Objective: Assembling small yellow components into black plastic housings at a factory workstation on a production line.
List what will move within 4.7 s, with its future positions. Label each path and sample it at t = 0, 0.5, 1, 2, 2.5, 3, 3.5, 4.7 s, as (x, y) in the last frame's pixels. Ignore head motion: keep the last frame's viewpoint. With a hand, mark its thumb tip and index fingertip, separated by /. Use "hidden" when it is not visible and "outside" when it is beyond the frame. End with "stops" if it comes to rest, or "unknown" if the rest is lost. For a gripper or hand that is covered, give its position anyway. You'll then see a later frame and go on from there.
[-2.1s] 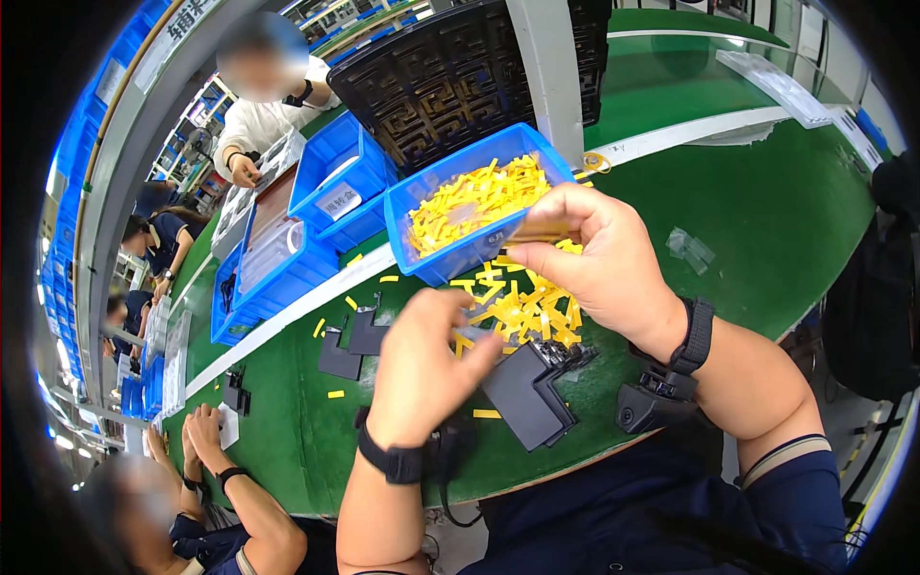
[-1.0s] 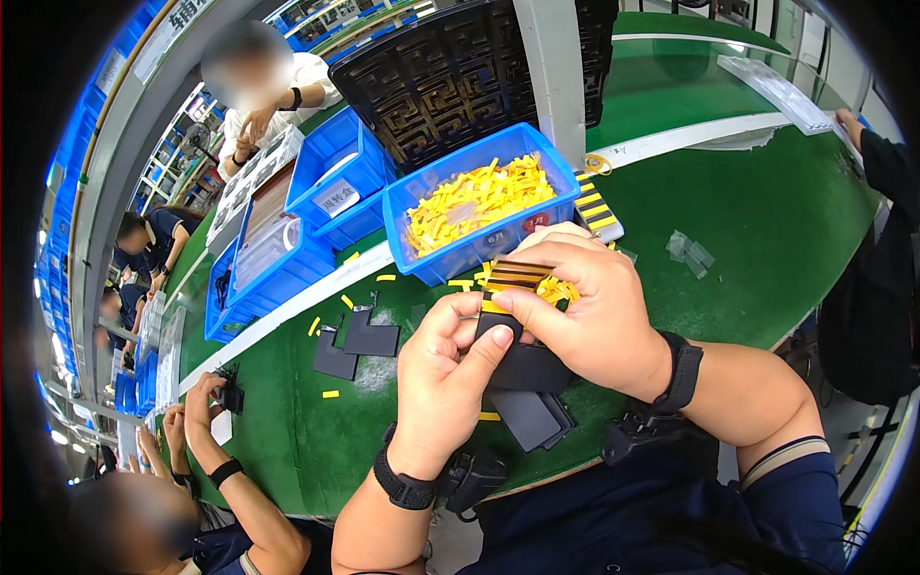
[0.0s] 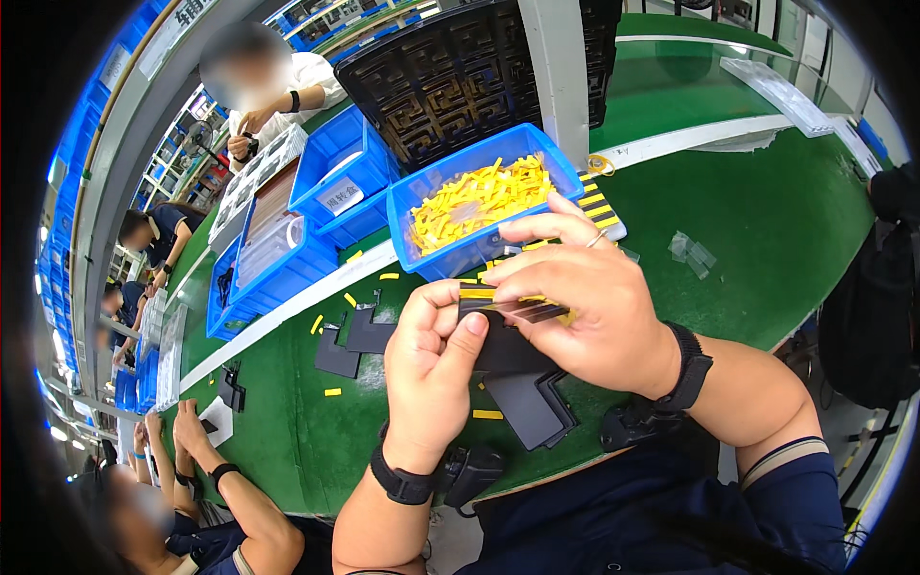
black L-shaped plastic housing: (503, 345) (501, 340) (503, 345) (502, 344) (500, 344) (382, 327) (337, 329) (358, 349)
yellow and black adhesive strip sheet: (520, 306) (526, 269) (520, 311) (526, 237) (523, 235) (515, 253) (512, 258) (527, 257)
left hand: (481, 318)/(470, 284) (474, 315)/(469, 282) (482, 313)/(470, 286) (464, 303)/(472, 290) (458, 298)/(466, 288) (407, 332)/(345, 293) (362, 351)/(315, 290) (473, 313)/(464, 298)
right hand: (512, 313)/(510, 303) (522, 278)/(519, 271) (518, 307)/(534, 302) (520, 267)/(513, 266) (519, 270)/(511, 271) (526, 269)/(499, 216) (522, 274)/(495, 221) (514, 271)/(515, 259)

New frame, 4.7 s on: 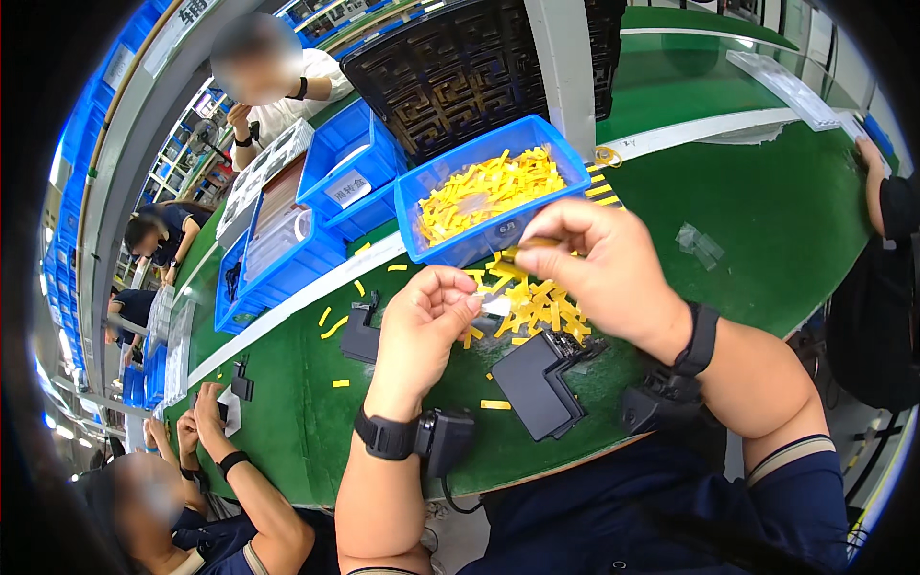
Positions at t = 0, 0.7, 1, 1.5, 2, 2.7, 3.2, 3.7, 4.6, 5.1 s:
black L-shaped plastic housing: (535, 385) (530, 350) (532, 350) (535, 352) (523, 340) (514, 325) (516, 319) (513, 329) (510, 329) (417, 320)
yellow and black adhesive strip sheet: (536, 246) (529, 272) (532, 274) (532, 272) hidden hidden (531, 273) (546, 233) (535, 224) (524, 255)
left hand: (482, 302)/(473, 287) (510, 316)/(502, 297) (510, 314)/(508, 291) (515, 319)/(505, 293) (502, 306)/(497, 282) (493, 303)/(484, 269) (499, 305)/(484, 276) (472, 295)/(479, 281) (473, 292)/(483, 280) (375, 277)/(387, 272)
right hand: (523, 259)/(524, 247) (527, 282)/(524, 267) (530, 277)/(525, 268) (526, 287)/(533, 270) (540, 269)/(540, 260) (531, 286)/(528, 276) (529, 279)/(534, 267) (540, 249)/(520, 183) (528, 257)/(525, 260) (534, 250)/(519, 240)

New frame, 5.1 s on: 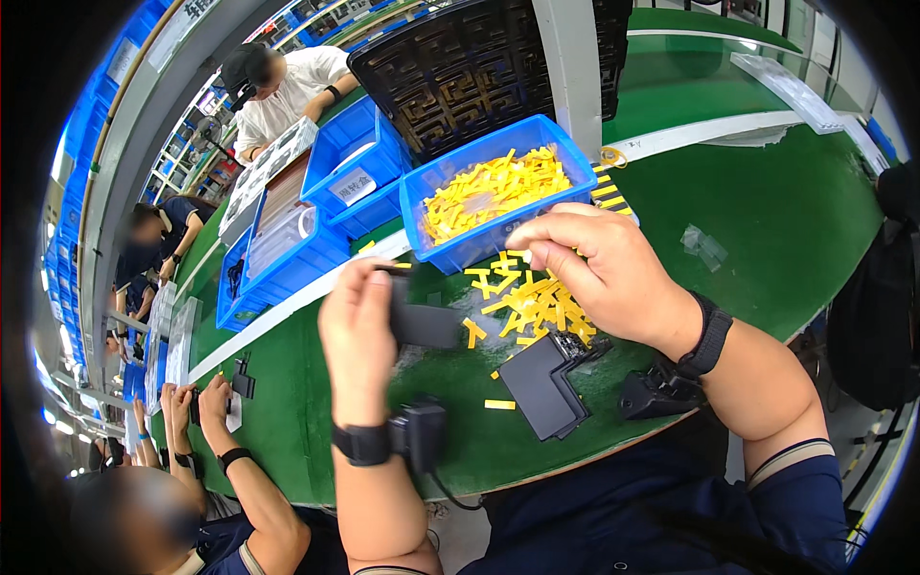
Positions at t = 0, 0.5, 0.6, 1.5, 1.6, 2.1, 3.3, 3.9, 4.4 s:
black L-shaped plastic housing: (420, 321) (369, 335) stops
black L-shaped plastic housing: (542, 387) (542, 387) (542, 387) (533, 350) (534, 350) (535, 350) (533, 337) (528, 330) (524, 325)
yellow and black adhesive strip sheet: (528, 256) (518, 282) (515, 286) (526, 277) (527, 277) (523, 275) (501, 300) (516, 264) (512, 263)
left hand: (377, 278)/(390, 272) (488, 306)/(482, 273) (492, 306)/(489, 281) (512, 314)/(506, 298) (510, 313)/(505, 295) (513, 312)/(507, 290) (502, 311)/(484, 269) unknown
right hand: (538, 251)/(523, 241) (511, 293)/(499, 259) (511, 298)/(506, 279) (523, 284)/(518, 262) (525, 282)/(522, 263) (528, 281)/(528, 267) (524, 295)/(521, 288) (539, 268)/(539, 258) (534, 277)/(535, 268)

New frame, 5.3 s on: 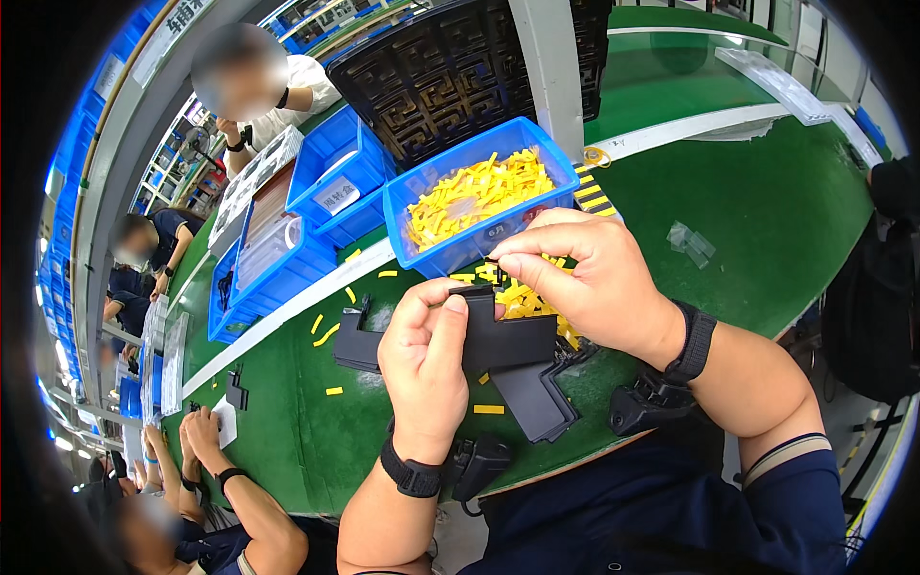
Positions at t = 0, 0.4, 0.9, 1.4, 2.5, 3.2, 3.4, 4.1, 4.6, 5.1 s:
black L-shaped plastic housing: (499, 338) (426, 331) (359, 341) stops
black L-shaped plastic housing: (533, 402) (533, 402) (533, 402) (533, 402) (514, 355) (508, 350) (505, 342) (505, 328) (510, 332) (499, 337)
yellow and black adhesive strip sheet: (496, 263) (491, 280) (485, 297) (510, 256) (499, 294) (489, 296) (490, 289) (495, 265) (490, 284) (496, 254)
left hand: (456, 299)/(464, 284) (386, 285)/(398, 280) (474, 310)/(465, 278) (483, 334)/(467, 299) (499, 320)/(498, 293) (480, 313)/(478, 289) (483, 314)/(480, 290) (472, 307)/(470, 276) (490, 311)/(471, 284) (456, 299)/(464, 285)
right hand: (513, 263)/(508, 259) (527, 257)/(506, 244) (502, 303)/(476, 257) (523, 253)/(517, 246) (514, 285)/(511, 277) (514, 287)/(514, 278) (519, 271)/(520, 268) (517, 269)/(515, 261) (521, 285)/(527, 282) (521, 252)/(513, 240)

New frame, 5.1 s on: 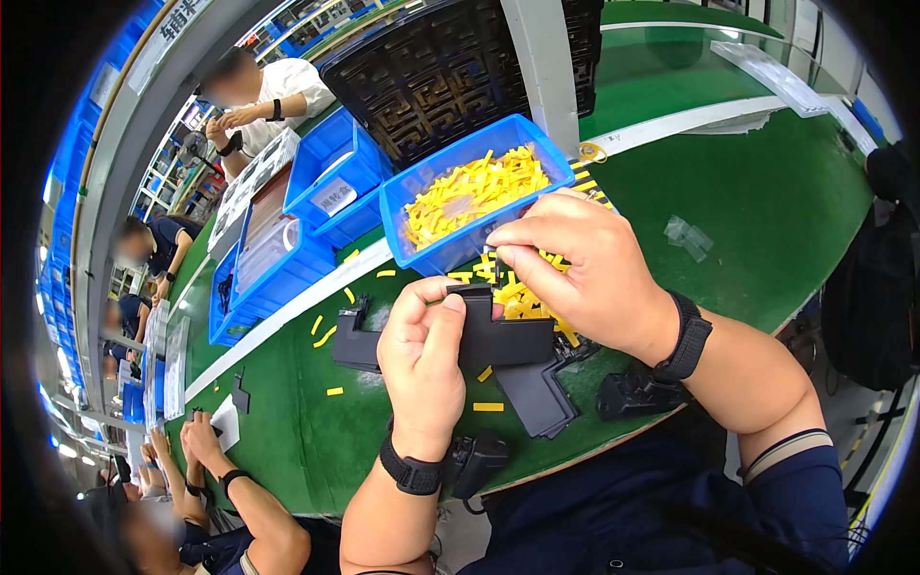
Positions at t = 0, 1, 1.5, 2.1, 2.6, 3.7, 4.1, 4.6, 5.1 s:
black L-shaped plastic housing: (496, 335) (363, 338) (352, 342) stops
black L-shaped plastic housing: (535, 398) (535, 398) (535, 398) (535, 398) (535, 398) (515, 344) (515, 344) (515, 345) (508, 331)
yellow and black adhesive strip sheet: (588, 184) (588, 184) (588, 184) (587, 184) (502, 237) (522, 254) (522, 263) (514, 275) (512, 319)
left hand: (453, 297)/(460, 283) (326, 295)/(332, 290) (472, 309)/(470, 294) (467, 317)/(459, 302) (471, 298)/(453, 272) (490, 313)/(488, 291) (492, 314)/(488, 283) (491, 315)/(482, 289) (475, 307)/(468, 283)
right hand: (516, 249)/(509, 237) (515, 255)/(492, 231) (519, 269)/(492, 240) (585, 184)/(599, 175) (497, 258)/(507, 263) (502, 270)/(497, 247) (506, 279)/(500, 259) (502, 284)/(502, 270) (512, 286)/(511, 277)

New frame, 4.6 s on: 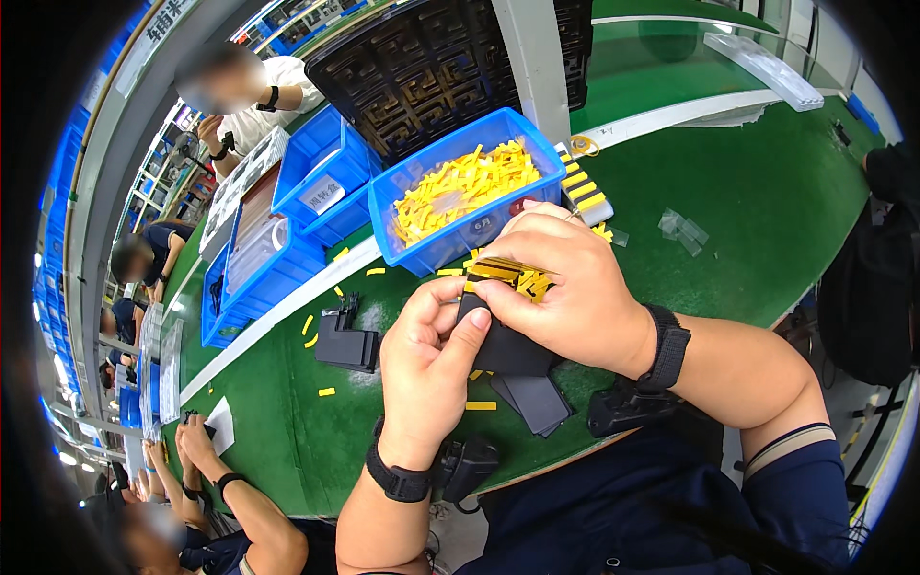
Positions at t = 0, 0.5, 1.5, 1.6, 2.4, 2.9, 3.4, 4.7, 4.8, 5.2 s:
black L-shaped plastic housing: (505, 345) (496, 330) (491, 325) (491, 323) (478, 324) (487, 335) (488, 335) hidden hidden hidden
yellow and black adhesive strip sheet: (502, 272) (499, 319) (518, 266) (521, 257) (533, 227) (504, 188) (502, 191) (484, 244) (492, 248) (512, 227)
left hand: (481, 313)/(472, 286) (465, 305)/(457, 280) (461, 305)/(456, 272) (460, 304)/(456, 271) (439, 294)/(442, 279) (449, 300)/(459, 285) (447, 298)/(456, 281) (467, 302)/(452, 271) (468, 301)/(456, 275) (517, 365)/(500, 315)
right hand: (492, 281)/(492, 267) (502, 282)/(500, 273) (509, 267)/(507, 252) (508, 265)/(509, 252) (520, 240)/(520, 239) (512, 249)/(494, 237) (501, 252)/(496, 241) (489, 282)/(477, 183) (489, 276)/(486, 171) (498, 250)/(492, 222)

